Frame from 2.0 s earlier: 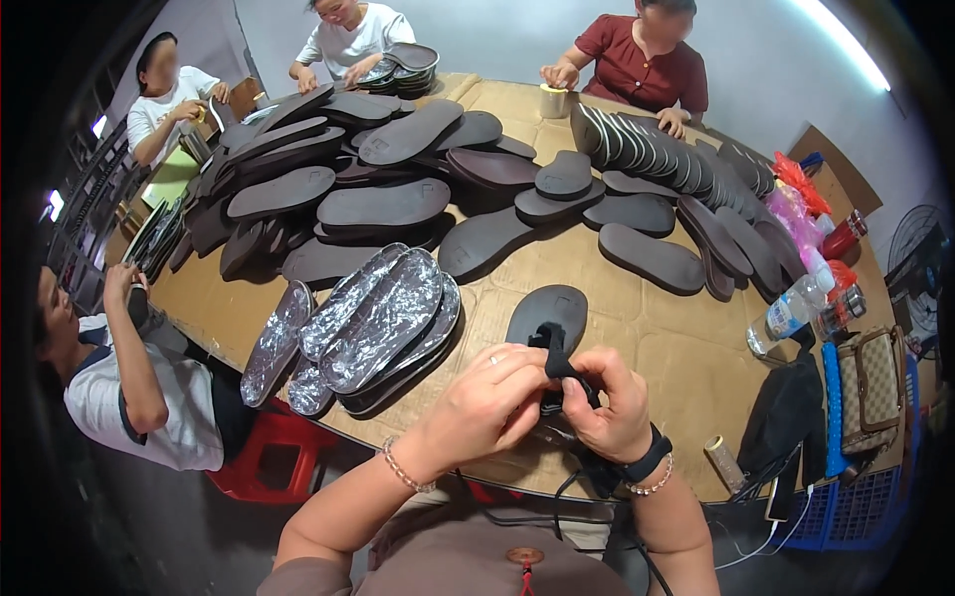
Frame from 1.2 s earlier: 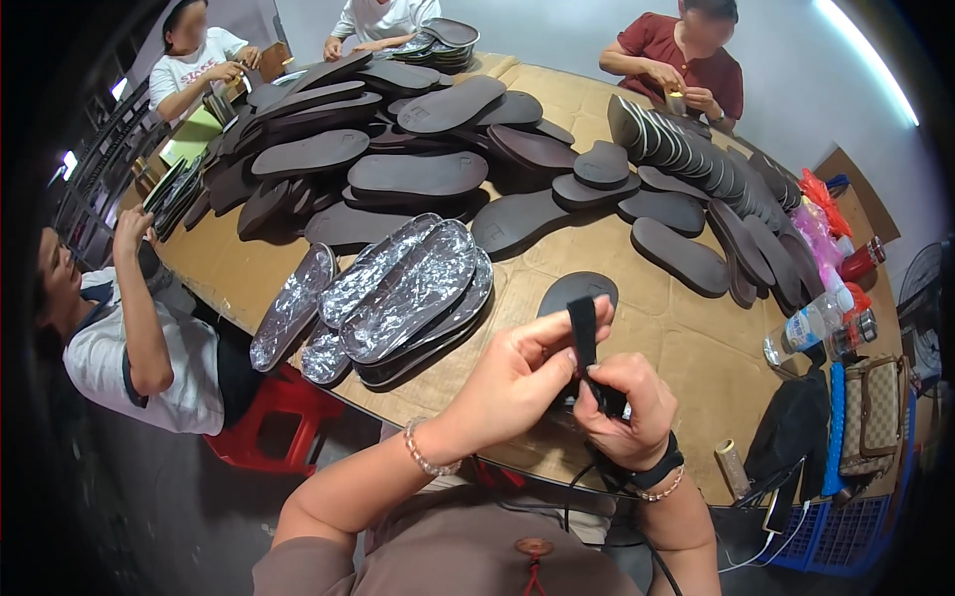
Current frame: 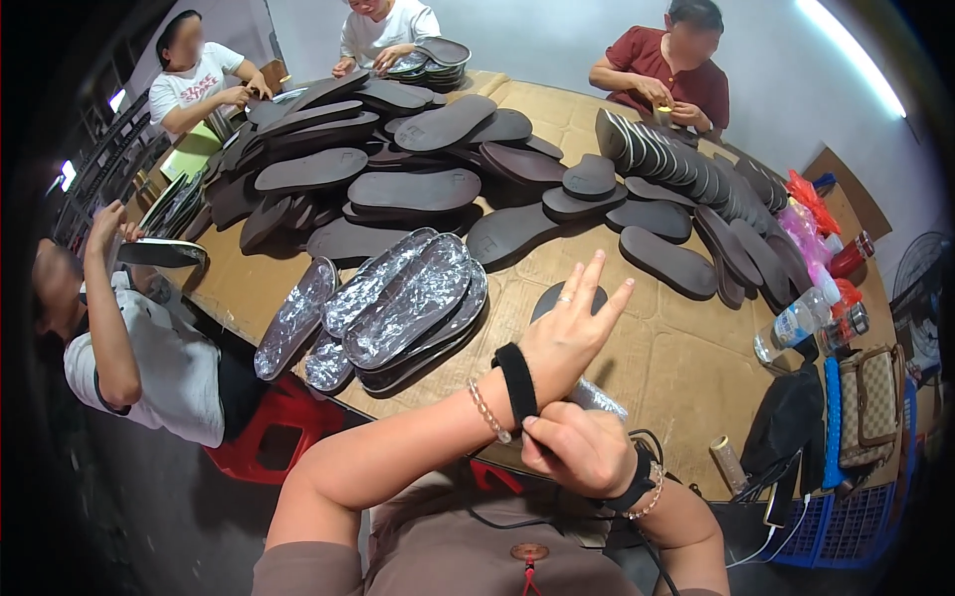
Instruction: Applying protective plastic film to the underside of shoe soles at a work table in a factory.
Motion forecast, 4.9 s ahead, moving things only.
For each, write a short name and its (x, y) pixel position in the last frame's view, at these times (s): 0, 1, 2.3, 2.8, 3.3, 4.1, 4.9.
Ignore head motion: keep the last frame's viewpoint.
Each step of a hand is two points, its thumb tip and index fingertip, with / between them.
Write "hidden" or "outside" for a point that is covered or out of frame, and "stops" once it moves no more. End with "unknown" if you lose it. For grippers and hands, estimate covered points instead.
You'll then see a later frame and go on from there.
dark brown shoe sole with white edge: (555, 302) (555, 302) (555, 302) (564, 342) (556, 344) (556, 352) (555, 339)
roll of clear plastic film: (600, 399) (600, 399) (600, 399) (586, 393) (595, 379) (592, 393) hidden
left hand: (586, 331)/(631, 273) (585, 338)/(606, 305) (608, 337)/(576, 232) (577, 356)/(558, 279) (559, 343)/(571, 276) (564, 359)/(567, 286) (625, 448)/(678, 412)
right hand: (527, 433)/(528, 417) (510, 415)/(525, 398) (497, 442)/(507, 379) (570, 401)/(586, 373) (575, 394)/(576, 357) (574, 392)/(579, 369) (571, 358)/(589, 343)

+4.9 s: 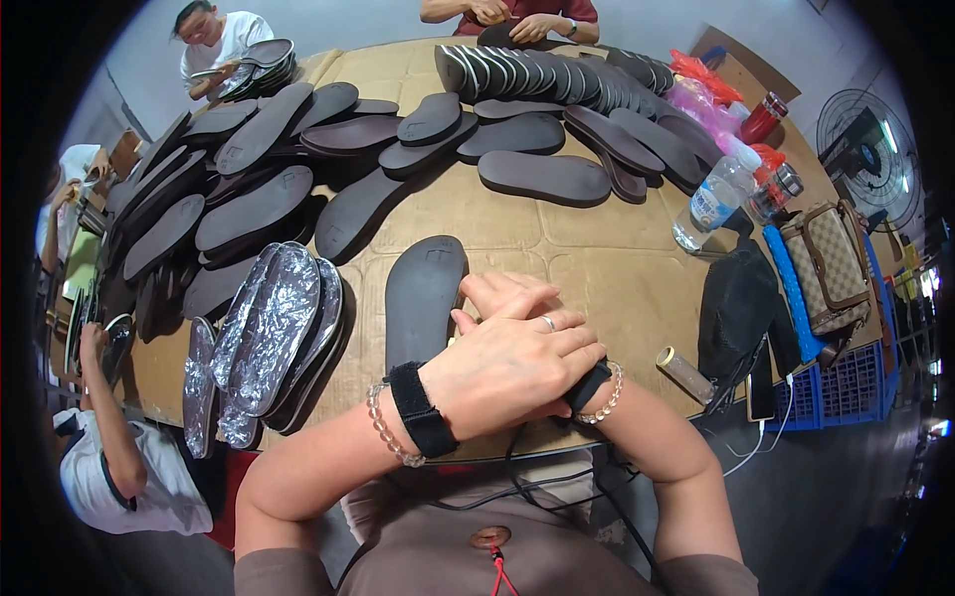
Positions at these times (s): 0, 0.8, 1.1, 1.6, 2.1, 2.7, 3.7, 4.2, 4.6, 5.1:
roll of clear plastic film: hidden (487, 358) (478, 357) (481, 354) (480, 351) (490, 344) (490, 315) (490, 313) (489, 315) (501, 297)
left hand: (552, 401)/(599, 344) (442, 222)/(431, 199) (414, 235)/(421, 226) (446, 312)/(420, 241) (438, 302)/(443, 240) (446, 303)/(471, 255) unknown
right hand: (460, 320)/(474, 297) (460, 321)/(480, 297) (463, 374)/(472, 341) (479, 374)/(471, 337) (461, 383)/(455, 334) (473, 380)/(467, 331) (472, 334)/(480, 290) (472, 336)/(479, 291) (473, 338)/(479, 288) (482, 321)/(497, 273)

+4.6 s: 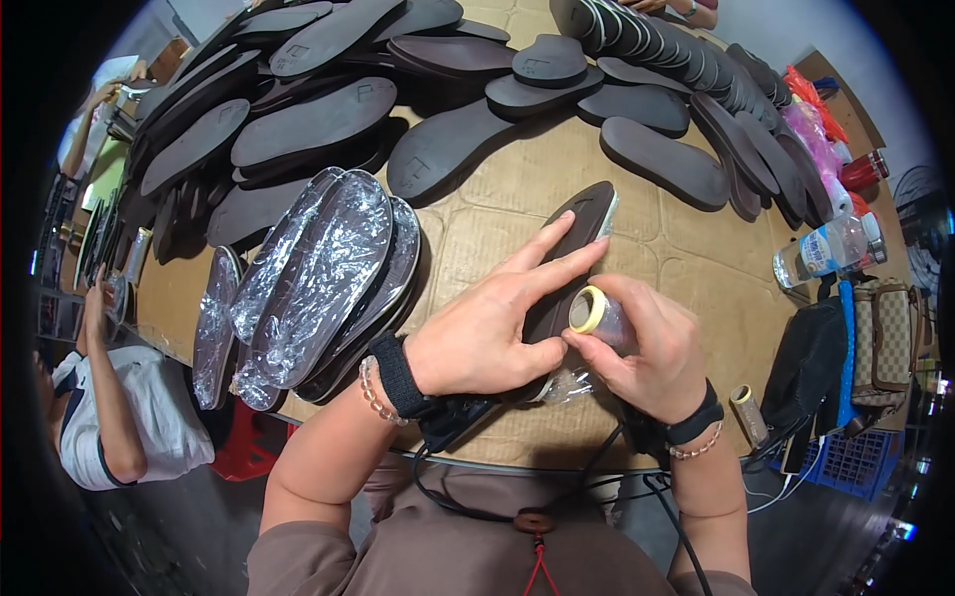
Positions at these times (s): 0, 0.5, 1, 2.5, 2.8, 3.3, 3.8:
dark brown shoe sole with white edge: (555, 302) (558, 299) (552, 300) (559, 298) (557, 314) (570, 318) (565, 315)
roll of clear plastic film: (603, 317) (623, 301) (612, 298) (620, 287) (612, 306) (614, 322) (655, 299)
left hand: (560, 350)/(604, 241) (553, 343)/(605, 239) (553, 343)/(602, 239) (555, 329)/(591, 224) (554, 354)/(580, 228) (569, 345)/(624, 243) (566, 343)/(624, 244)
right hand: (573, 337)/(599, 283) (589, 320)/(628, 274) (582, 312)/(618, 274) (585, 294)/(620, 257) (572, 317)/(609, 289) (581, 334)/(613, 310) (609, 312)/(650, 278)

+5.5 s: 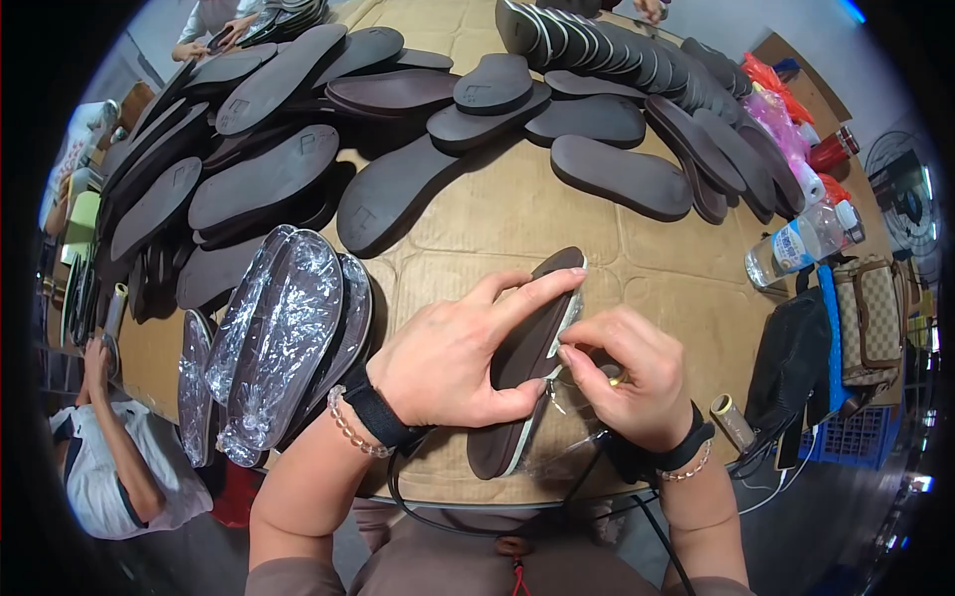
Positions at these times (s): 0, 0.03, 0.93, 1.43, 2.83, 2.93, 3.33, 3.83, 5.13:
roll of clear plastic film: (612, 372) (611, 373) (596, 381) (610, 365) (596, 391) (595, 391) (598, 388) (591, 391) (615, 348)
left hand: (528, 387)/(570, 267) (528, 386)/(570, 267) (530, 384)/(570, 264) (530, 383)/(562, 262) (516, 379)/(561, 292) (517, 378)/(561, 296) (512, 368)/(555, 290) (521, 358)/(546, 272) (532, 360)/(550, 306)
right hand: (566, 353)/(570, 338) (567, 353)/(570, 338) (569, 355)/(578, 343) (573, 344)/(588, 334) (574, 299)/(568, 314) (574, 300)/(566, 314) (571, 306)/(567, 309) (560, 309)/(554, 325) (571, 350)/(586, 323)

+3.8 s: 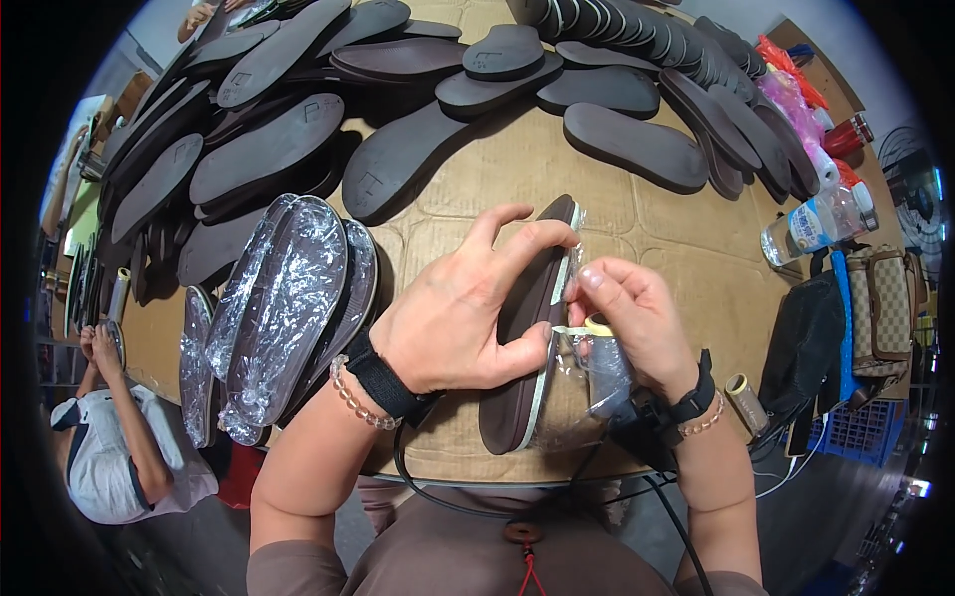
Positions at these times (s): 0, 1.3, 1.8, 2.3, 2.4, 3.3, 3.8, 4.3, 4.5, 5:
dark brown shoe sole with white edge: (531, 320) (529, 327) (532, 333) (531, 333) (531, 334) (534, 336) (534, 334) (532, 344) stops
roll of clear plastic film: (606, 365) (632, 319) (614, 317) (610, 316) (611, 317) (623, 295) (615, 286) (615, 287) (626, 288) (622, 292)
left hand: (534, 328)/(561, 239) (545, 331)/(565, 274) (545, 347)/(573, 267) (545, 345)/(573, 263) (546, 344)/(570, 269) (550, 328)/(576, 244) (549, 326)/(574, 242) (548, 330)/(577, 241) (551, 335)/(582, 242) (550, 340)/(580, 242)
right hand: (574, 278)/(568, 295) (586, 321)/(603, 292) (577, 306)/(590, 288) (575, 304)/(585, 285) (573, 306)/(585, 283) (579, 303)/(602, 251) (574, 289)/(596, 248) (575, 295)/(594, 241) (590, 301)/(605, 248) (585, 295)/(604, 253)

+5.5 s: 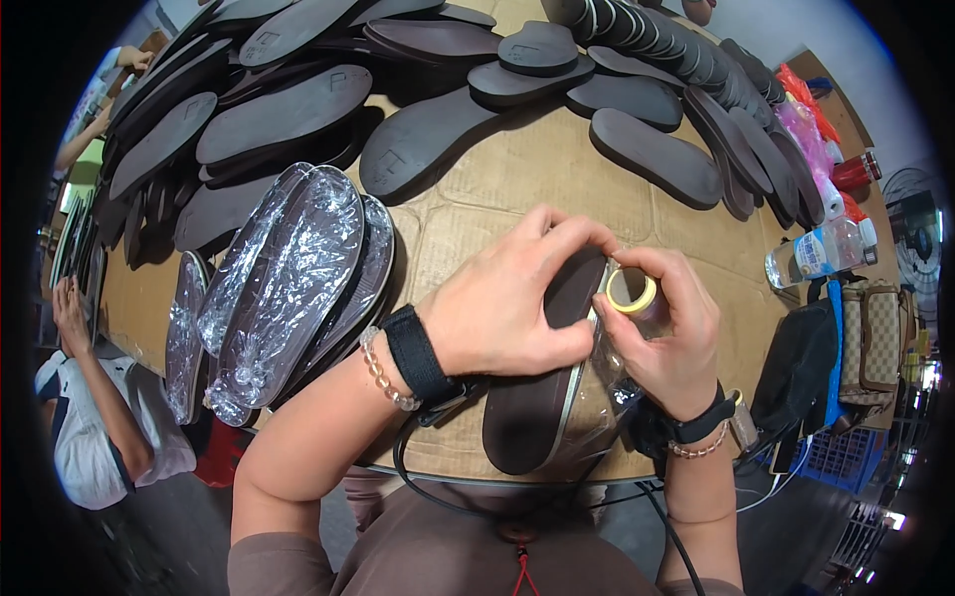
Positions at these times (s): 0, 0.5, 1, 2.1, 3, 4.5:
dark brown shoe sole with white edge: (549, 355) (560, 360) (559, 359) (554, 361) (556, 357) (514, 344)
roll of clear plastic film: (637, 295) (643, 295) (658, 293) (669, 292) hidden (789, 306)
left hand: (578, 325)/(600, 246) (592, 319)/(606, 235) (584, 335)/(614, 239) (582, 316)/(594, 257) (582, 302)/(594, 241) (532, 312)/(522, 220)
right hand: (602, 300)/(624, 254) (606, 308)/(625, 247) (615, 310)/(642, 248) (602, 306)/(629, 249) (756, 265)/(774, 244) (590, 327)/(605, 306)

